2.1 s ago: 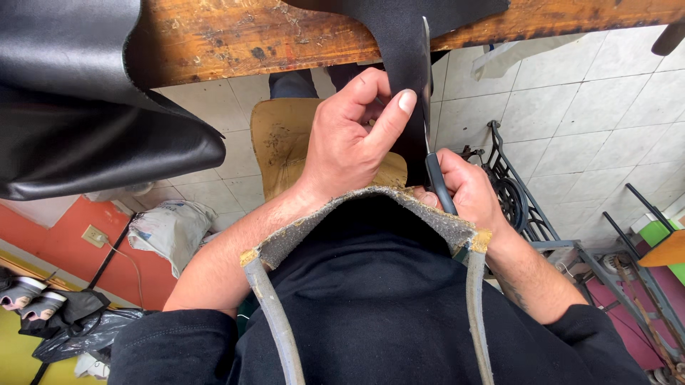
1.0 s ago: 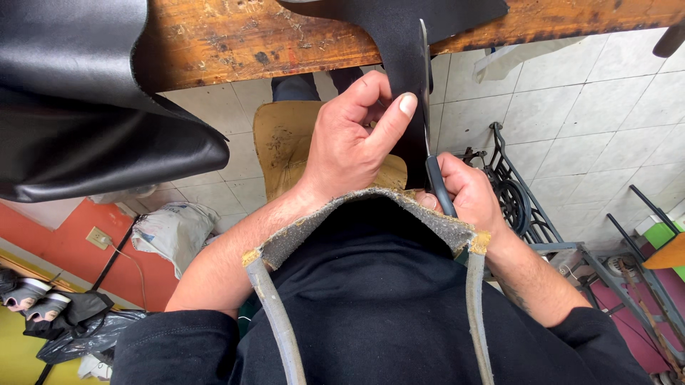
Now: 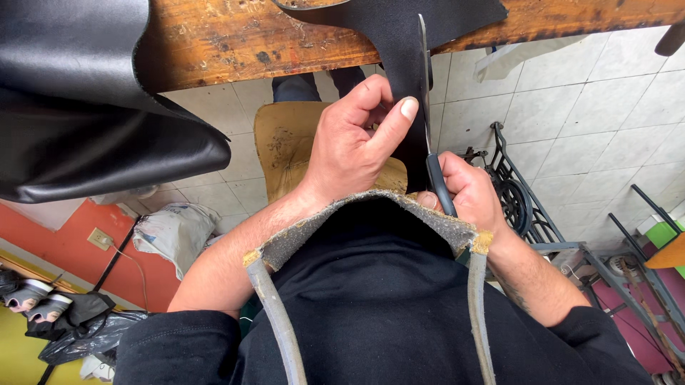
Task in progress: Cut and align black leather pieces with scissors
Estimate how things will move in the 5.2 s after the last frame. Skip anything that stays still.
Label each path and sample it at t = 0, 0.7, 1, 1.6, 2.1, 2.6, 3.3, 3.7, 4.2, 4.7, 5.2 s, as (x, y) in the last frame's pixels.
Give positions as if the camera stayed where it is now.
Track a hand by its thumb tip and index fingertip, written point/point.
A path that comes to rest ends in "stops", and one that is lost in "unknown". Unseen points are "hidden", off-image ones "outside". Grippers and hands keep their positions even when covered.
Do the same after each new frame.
black-handled scissors: (429, 145) (442, 119) (432, 103) (413, 139) (389, 137) stops
small black leather piece: (404, 53) (427, 61) (419, 53) (407, 46) (363, 52) (354, 54) (358, 49) (357, 47) stops
left hand: (412, 104)/(377, 126) (413, 148)/(407, 126) (384, 145)/(379, 111) (377, 133)/(384, 89) (362, 92)/(341, 110) (364, 95)/(339, 115) stops
right hand: (419, 195)/(432, 189) (431, 185)/(414, 156) (418, 180)/(409, 171) (408, 213)/(413, 200) (394, 192)/(402, 194) stops

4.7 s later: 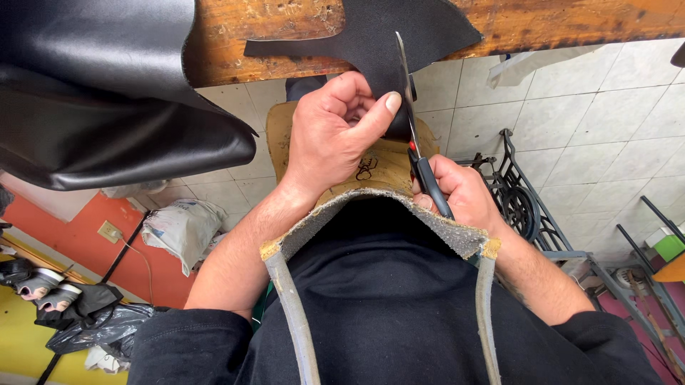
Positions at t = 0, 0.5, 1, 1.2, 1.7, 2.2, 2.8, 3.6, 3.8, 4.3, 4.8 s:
left hand: (395, 99)/(366, 117) (396, 99)/(367, 116) (398, 101)/(367, 121) (397, 101)/(368, 122) (391, 94)/(365, 115) (394, 98)/(372, 119) (388, 97)/(379, 109) stops

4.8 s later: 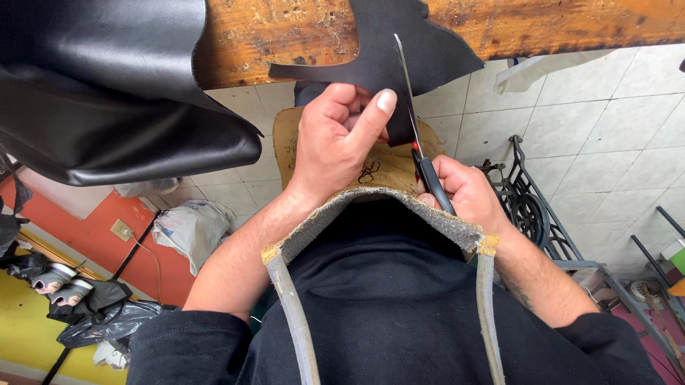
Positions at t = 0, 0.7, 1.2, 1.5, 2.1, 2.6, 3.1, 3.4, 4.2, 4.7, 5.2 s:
left hand: (388, 97)/(384, 111) (390, 102)/(387, 123) (387, 103)/(383, 126) (387, 102)/(385, 125) (390, 105)/(390, 125) (392, 104)/(390, 126) (389, 93)/(392, 105) (390, 90)/(385, 86) stops

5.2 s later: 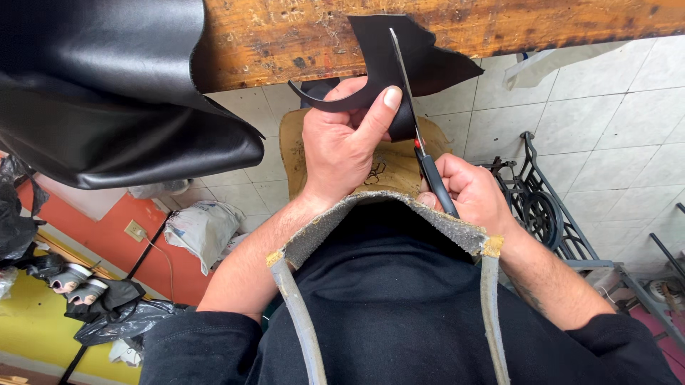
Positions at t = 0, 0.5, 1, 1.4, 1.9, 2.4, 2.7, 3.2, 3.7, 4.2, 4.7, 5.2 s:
small black leather piece: (392, 72) (392, 77) (392, 77) (389, 77) (391, 93) (396, 82) (392, 81) (391, 81) (389, 83) (389, 84) (392, 95) (393, 94)
left hand: (393, 96)/(387, 87) (394, 102)/(386, 90) (393, 102)/(387, 92) (391, 102)/(385, 92) (350, 83)/(350, 62) (385, 90)/(375, 93) (388, 91)/(365, 111) (387, 95)/(363, 117) (386, 96)/(365, 119) (386, 98)/(371, 115) (391, 109)/(366, 130) (394, 109)/(367, 129)

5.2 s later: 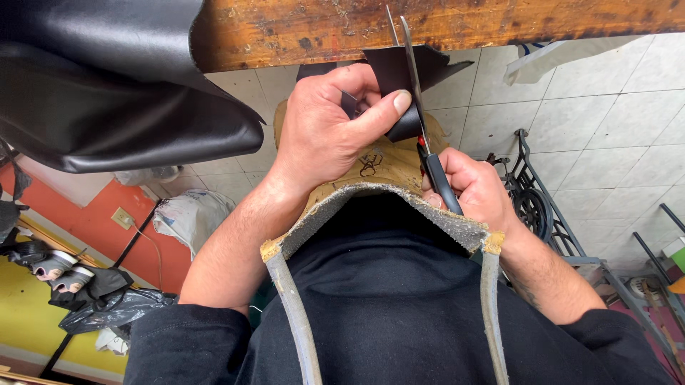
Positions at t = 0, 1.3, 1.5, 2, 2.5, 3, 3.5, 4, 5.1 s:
small black leather piece: (402, 80) (400, 82) (402, 81) (405, 79) (409, 78) (414, 85) (415, 91) (416, 95) (426, 113)
left hand: (403, 97)/(374, 118) (390, 69)/(357, 99) (390, 70)/(357, 97) (393, 70)/(359, 98) (398, 67)/(363, 97) (405, 77)/(404, 81) (408, 80)/(407, 84) (410, 84)/(406, 87) (418, 93)/(414, 98)

